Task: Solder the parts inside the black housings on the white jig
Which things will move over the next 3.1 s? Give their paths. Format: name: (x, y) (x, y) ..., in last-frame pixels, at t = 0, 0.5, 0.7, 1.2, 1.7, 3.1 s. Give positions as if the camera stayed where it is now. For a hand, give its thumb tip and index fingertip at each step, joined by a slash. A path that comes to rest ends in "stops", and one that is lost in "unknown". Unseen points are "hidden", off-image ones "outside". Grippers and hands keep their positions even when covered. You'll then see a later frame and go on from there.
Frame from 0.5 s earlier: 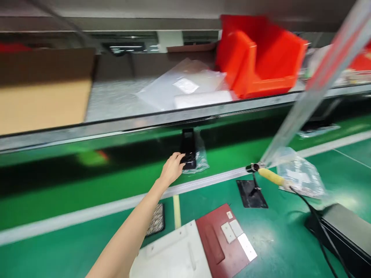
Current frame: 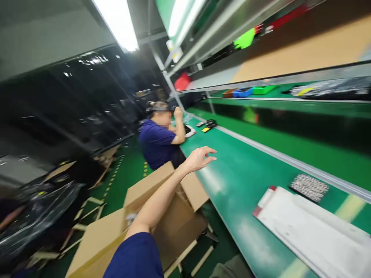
cardboard box with flaps: (148, 228) (139, 220) (139, 230) (152, 226) (151, 226) (138, 235)
left hand: (214, 159)/(214, 156) (165, 228)/(169, 223) (181, 260)/(177, 228) (187, 249)/(177, 229) (167, 230)/(167, 226) (184, 188)/(184, 186)

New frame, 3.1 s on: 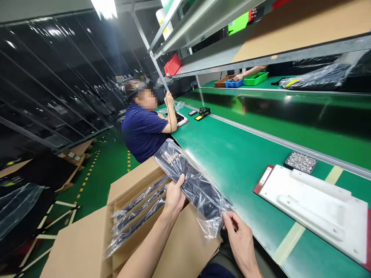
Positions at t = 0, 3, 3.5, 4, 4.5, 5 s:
black plastic housing: (191, 184) outside outside outside (361, 224) (360, 221)
clear plastic bag: (194, 189) (228, 142) (222, 141) stops
left hand: (185, 174)/(185, 172) (238, 145)/(240, 137) (363, 237)/outside (350, 216)/(345, 220) (308, 199)/(310, 202) (302, 187)/(304, 189)
right hand: (224, 216)/(222, 222) outside outside outside/(368, 248) outside outside

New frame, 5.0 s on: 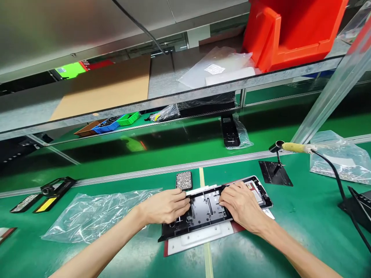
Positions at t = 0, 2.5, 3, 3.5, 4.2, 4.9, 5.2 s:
yellow-handled soldering iron: (294, 148) (293, 146) (286, 147) (271, 149) (238, 163) (212, 190) (208, 193)
black plastic housing: (214, 207) (218, 204) (221, 203) (221, 203) (219, 203) (211, 204) (210, 204)
left hand: (186, 209)/(190, 207) (191, 184)/(189, 185) (212, 212)/(216, 212) (212, 212)/(216, 213) (211, 212)/(218, 209) (195, 217)/(203, 210) (184, 217)/(192, 208)
right hand: (222, 199)/(223, 206) (292, 143)/(303, 134) unknown

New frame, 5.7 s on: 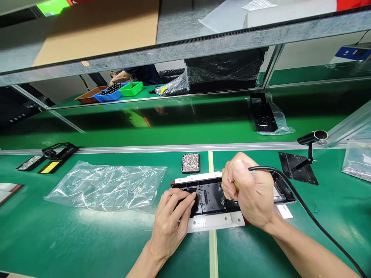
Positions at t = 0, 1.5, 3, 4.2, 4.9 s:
yellow-handled soldering iron: (235, 186) (228, 190) (223, 189) (225, 190) (227, 189)
black plastic housing: (226, 195) (218, 198) (221, 197) stops
left hand: (187, 202)/(197, 194) (195, 163)/(198, 163) (214, 190)/(223, 187) (191, 166)/(193, 169) (187, 169)/(189, 172)
right hand: (233, 162)/(235, 185) (233, 160)/(237, 182) (231, 156)/(234, 177) (232, 160)/(237, 182) (230, 160)/(233, 183)

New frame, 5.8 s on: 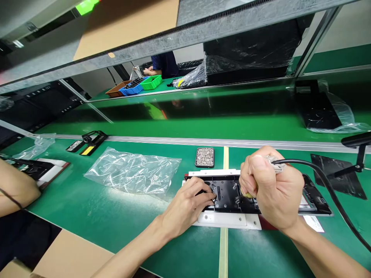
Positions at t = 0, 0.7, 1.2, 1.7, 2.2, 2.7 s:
left hand: (211, 199)/(218, 198) (198, 161)/(201, 161) (206, 158)/(207, 163) (205, 158)/(206, 163) (209, 178)/(211, 186) (210, 181)/(213, 185)

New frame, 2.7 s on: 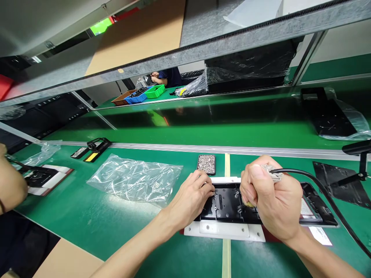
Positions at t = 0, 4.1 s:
yellow-handled soldering iron: (250, 202) (263, 200)
left hand: (211, 189)/(214, 193) (187, 174)/(190, 172)
right hand: (249, 165)/(254, 188) (263, 173)/(256, 191)

